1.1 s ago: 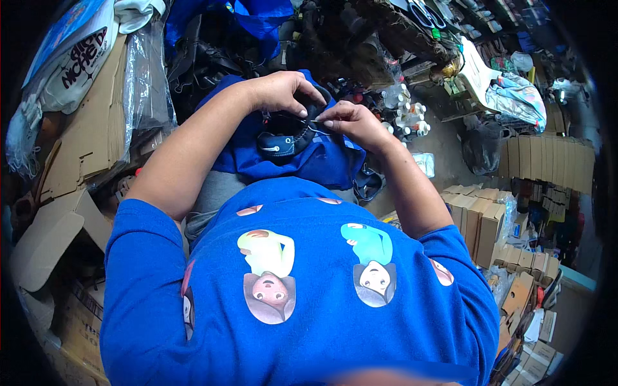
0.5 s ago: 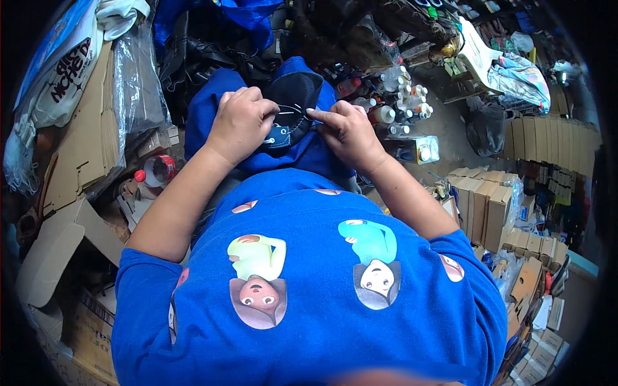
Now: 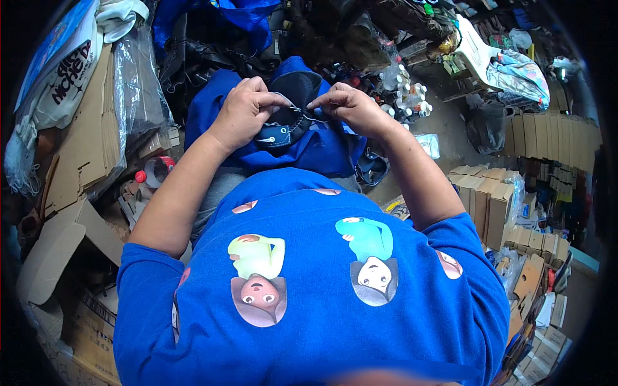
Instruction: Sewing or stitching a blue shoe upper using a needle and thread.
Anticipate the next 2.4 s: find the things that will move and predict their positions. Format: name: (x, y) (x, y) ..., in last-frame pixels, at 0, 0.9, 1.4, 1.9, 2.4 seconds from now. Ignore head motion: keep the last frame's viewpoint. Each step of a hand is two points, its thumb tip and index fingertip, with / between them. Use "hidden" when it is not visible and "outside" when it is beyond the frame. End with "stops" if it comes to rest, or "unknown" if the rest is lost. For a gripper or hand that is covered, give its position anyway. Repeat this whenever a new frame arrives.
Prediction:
white stitching thread: (303, 113) (308, 115) (301, 112) (306, 110) (318, 112)
left hand: (273, 111)/(286, 105) (281, 108)/(296, 103) (289, 113)/(292, 107) (278, 107)/(282, 102) (283, 109)/(287, 103)
right hand: (325, 114)/(310, 107) (320, 118)/(307, 108) (308, 111)/(305, 102) (321, 116)/(324, 113) (337, 100)/(337, 93)

